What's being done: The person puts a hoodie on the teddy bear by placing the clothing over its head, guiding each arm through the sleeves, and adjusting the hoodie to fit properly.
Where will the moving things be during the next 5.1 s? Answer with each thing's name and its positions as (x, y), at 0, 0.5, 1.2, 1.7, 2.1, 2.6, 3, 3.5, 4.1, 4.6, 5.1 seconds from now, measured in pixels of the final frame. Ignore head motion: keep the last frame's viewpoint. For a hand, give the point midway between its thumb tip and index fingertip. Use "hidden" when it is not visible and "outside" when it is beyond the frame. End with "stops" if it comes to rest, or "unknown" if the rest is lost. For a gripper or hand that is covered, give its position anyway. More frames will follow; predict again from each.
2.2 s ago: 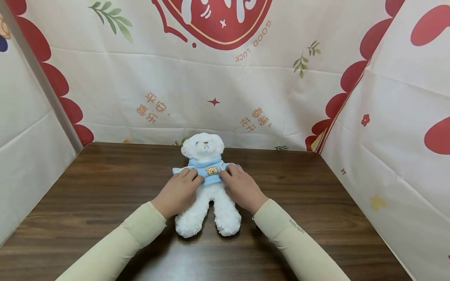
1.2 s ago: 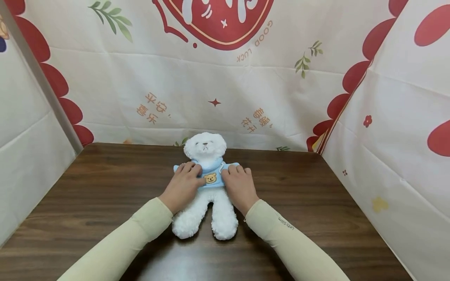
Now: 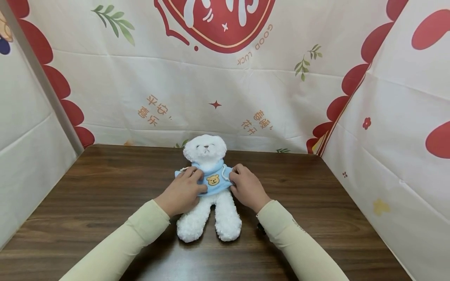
right hand: (239, 185) (233, 181) (234, 179) (231, 172) (234, 175) (233, 175) (234, 174) (234, 184) (236, 185) (237, 187) (237, 182)

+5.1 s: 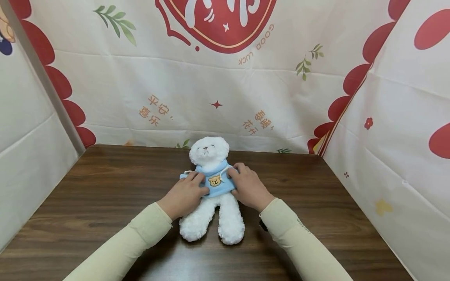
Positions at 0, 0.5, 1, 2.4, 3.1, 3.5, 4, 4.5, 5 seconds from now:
left hand: (212, 193) (213, 193) (223, 188) (226, 192) stops
right hand: (238, 182) (236, 180) (241, 185) (243, 179) (240, 180) (242, 178) (244, 178) (246, 186) (242, 191)

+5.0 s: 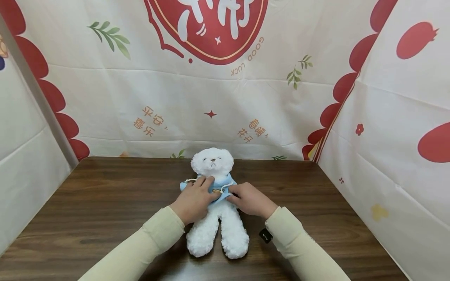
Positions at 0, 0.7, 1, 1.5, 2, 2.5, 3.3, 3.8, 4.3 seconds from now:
right hand: (238, 199) (237, 187) (239, 186) (239, 188) (238, 186) (241, 188) (245, 193) (236, 194) (245, 185)

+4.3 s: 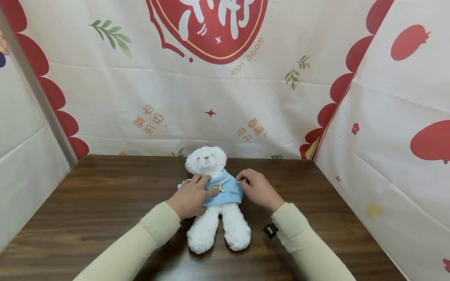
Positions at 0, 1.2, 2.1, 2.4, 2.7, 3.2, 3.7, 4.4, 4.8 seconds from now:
right hand: (244, 183) (238, 186) (239, 185) (247, 180) (233, 196) (231, 196) (256, 183) (250, 184) (248, 188)

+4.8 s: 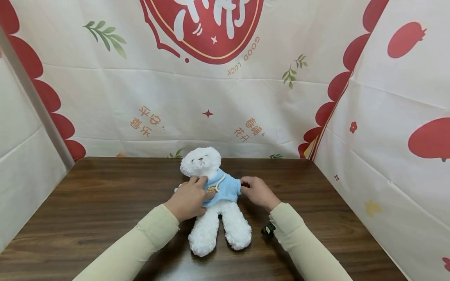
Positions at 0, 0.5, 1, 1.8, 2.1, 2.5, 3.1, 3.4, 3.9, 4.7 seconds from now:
left hand: (219, 202) (219, 201) (219, 202) (219, 199) (224, 198) (226, 199) (227, 201) (230, 201) (231, 202) (225, 204)
right hand: (246, 189) (242, 191) (239, 191) (247, 184) (246, 185) (246, 184) (249, 174) (248, 181) (246, 184) (251, 175)

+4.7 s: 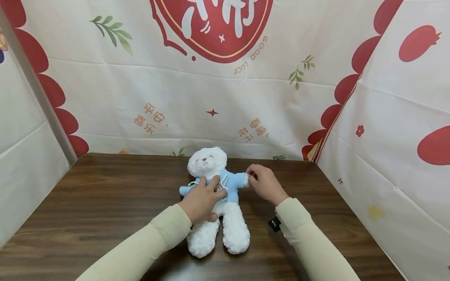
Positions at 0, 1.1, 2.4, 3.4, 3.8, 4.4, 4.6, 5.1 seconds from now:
white teddy bear: (213, 200) (218, 201) (219, 204) stops
left hand: (228, 204) (236, 206) (211, 198) (214, 202) (213, 196) (212, 198) (216, 200) (218, 198)

